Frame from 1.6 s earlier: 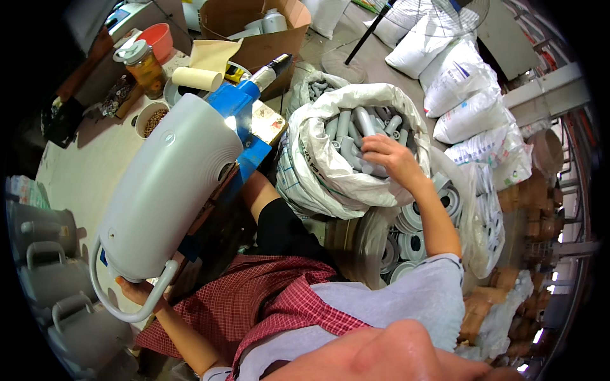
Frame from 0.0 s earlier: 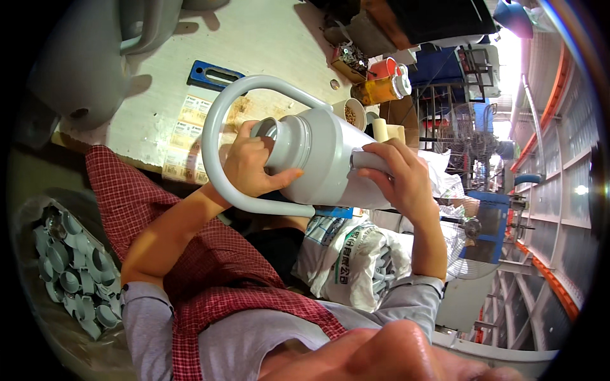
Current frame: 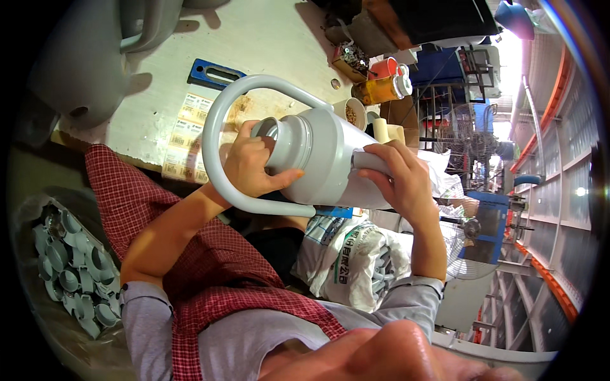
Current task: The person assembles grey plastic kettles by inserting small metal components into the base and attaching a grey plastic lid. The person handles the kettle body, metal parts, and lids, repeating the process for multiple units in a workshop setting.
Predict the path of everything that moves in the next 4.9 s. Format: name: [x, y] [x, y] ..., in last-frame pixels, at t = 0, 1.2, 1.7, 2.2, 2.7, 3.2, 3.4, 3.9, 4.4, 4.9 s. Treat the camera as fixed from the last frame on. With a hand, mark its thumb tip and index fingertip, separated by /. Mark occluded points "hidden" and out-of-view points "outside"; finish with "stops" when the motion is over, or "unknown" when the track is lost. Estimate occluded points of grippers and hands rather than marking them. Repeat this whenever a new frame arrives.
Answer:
grey plastic kettle body: [329, 160] [336, 167] [266, 144] [160, 154] [174, 159] [172, 164] [159, 175] [173, 171] [190, 167] [264, 169]
grey plastic side handle: [374, 162] [379, 125] [288, 51] [94, 81] [123, 85] [108, 74] [87, 99] [115, 90] [142, 88] [242, 101]
left hand: [298, 175]/[276, 155] [257, 139]/[264, 144] [114, 149]/[139, 134] [43, 236]/[54, 202] [51, 230]/[65, 201] [49, 237]/[60, 204] [48, 258]/[54, 226] [54, 247]/[65, 211] [59, 227]/[75, 196] [83, 174]/[112, 156]
right hand: [364, 172]/[372, 150] [367, 216]/[376, 212] [330, 188]/[333, 187] [342, 187]/[344, 185] [344, 151]/[347, 151] [343, 153]/[342, 146] [334, 183]/[336, 175] [312, 179]/[313, 174] [357, 159]/[366, 156] [356, 188]/[364, 176]

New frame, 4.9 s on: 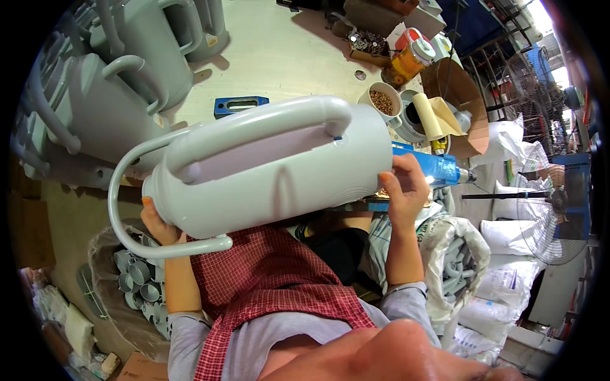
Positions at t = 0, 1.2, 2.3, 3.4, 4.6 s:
grey plastic kettle body: [272, 173] [274, 176] [270, 176] [206, 194] [221, 281]
grey plastic side handle: [257, 121] [280, 112] [262, 114] [148, 125] [148, 194]
round grey plastic base lid: hidden hidden hidden [413, 326] [305, 273]
left hand: [140, 200]/[163, 186] [152, 178]/[176, 179] [140, 182]/[162, 175] [163, 187]/[182, 177] [130, 281]/[138, 269]
right hand: [377, 174]/[384, 158] [350, 124]/[349, 94] [351, 139]/[351, 106] [395, 329]/[415, 323] [306, 321]/[310, 288]

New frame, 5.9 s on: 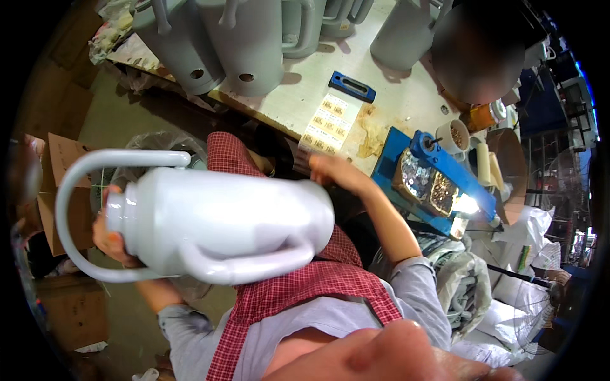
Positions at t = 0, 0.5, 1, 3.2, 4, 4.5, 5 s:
grey plastic kettle body: [227, 221] [214, 208] [218, 217] [216, 217] [167, 162] [158, 166] [138, 169]
grey plastic kettle body: [404, 34] [404, 34] [404, 34] [404, 34] [404, 34] [404, 34] [357, 76]
grey plastic side handle: [248, 270] [232, 235] [217, 197] [223, 190] [184, 134] [168, 132] [111, 198]
round grey plastic base lid: [322, 215] [296, 247] [300, 254] [301, 252] [194, 181] [190, 183] hidden
left hand: [103, 222]/[113, 200] [123, 160]/[139, 157] [144, 162]/[157, 162] [138, 164]/[151, 157] [145, 127]/[136, 124] [129, 150]/[121, 153] [143, 100]/[157, 70]
right hand: [317, 150]/[315, 148] [348, 100]/[352, 97] [348, 99]/[351, 92] [310, 263]/[294, 218] unknown

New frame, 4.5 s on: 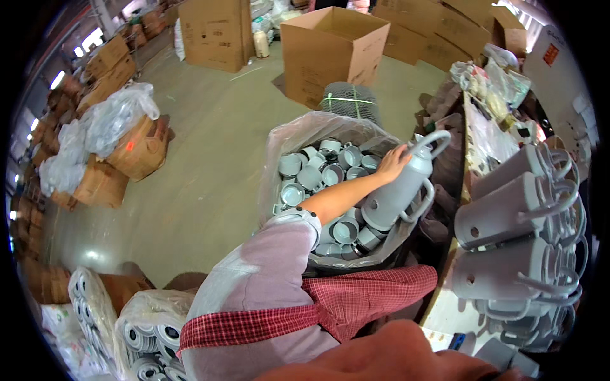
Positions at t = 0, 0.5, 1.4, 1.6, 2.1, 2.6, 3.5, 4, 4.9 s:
grey plastic kettle body: [396, 190] [394, 167] stops
grey plastic kettle body: [505, 360] [472, 347] [379, 299] [378, 293] [378, 292] [377, 307] [402, 342] [407, 328] [411, 320]
grey plastic side handle: [425, 202] [415, 176] stops
left hand: [409, 156]/[403, 143] [492, 245]/[503, 243] [416, 237]/[428, 247] [399, 212]/[420, 228] [415, 220]/[424, 227] [431, 254]/[436, 256] [446, 263]/[447, 263] [441, 246]/[444, 246] [439, 237]/[443, 237]

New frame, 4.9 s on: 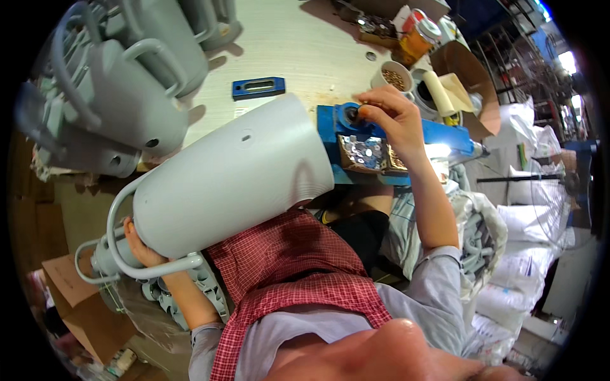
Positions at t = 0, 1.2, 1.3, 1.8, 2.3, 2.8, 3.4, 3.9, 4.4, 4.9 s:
grey plastic kettle body: [234, 179] [247, 168] [246, 168] [358, 127] [385, 131] [373, 133] [369, 126] [388, 135] [373, 128] [362, 120]
grey plastic side handle: hidden hidden hidden hidden hidden hidden [496, 226] [499, 171] [432, 115] [395, 102]
small brass rivet: [359, 110] [360, 114] [360, 114] [361, 114] [362, 115] hidden hidden hidden [376, 115] hidden
left hand: [130, 228]/[130, 215] [134, 207]/[136, 196] [134, 207]/[136, 195] [262, 143]/[239, 119] [313, 148]/[282, 108] [277, 127]/[259, 101] [274, 124]/[260, 97] [308, 140]/[293, 111] [325, 142]/[309, 109] [329, 139]/[311, 104]
right hand: [367, 114]/[365, 104] [381, 116]/[373, 102] [381, 117]/[373, 102] [443, 171]/[445, 161] [455, 177]/[457, 167] [457, 218]/[470, 207] [494, 238]/[505, 232] [499, 170]/[510, 160] [450, 122]/[443, 101] [394, 118]/[387, 90]

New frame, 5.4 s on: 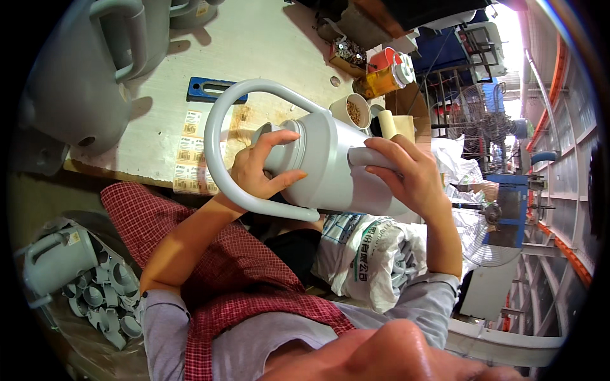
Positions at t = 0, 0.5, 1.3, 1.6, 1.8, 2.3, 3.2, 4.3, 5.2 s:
grey plastic kettle body: [341, 164] [341, 162] [282, 152] [208, 153] [196, 162] [192, 170] [188, 168] [190, 172] [277, 165]
grey plastic side handle: [376, 158] [374, 159] [299, 76] [147, 53] [123, 74] [135, 97] [130, 88] [136, 105] [257, 121]
left hand: [302, 176]/[291, 135] [302, 177]/[292, 137] [127, 159]/[120, 130] [62, 215]/[56, 184] [69, 219]/[66, 194] [68, 222]/[65, 197] [67, 221]/[64, 197] [69, 225]/[64, 202] [120, 157]/[121, 136]
right hand: [373, 170]/[372, 145] [369, 170]/[370, 146] [353, 197]/[355, 192] [333, 186]/[333, 178] [340, 186]/[339, 179] [354, 155]/[354, 147] [351, 159]/[348, 154] [356, 174]/[365, 168] [361, 185]/[368, 183]

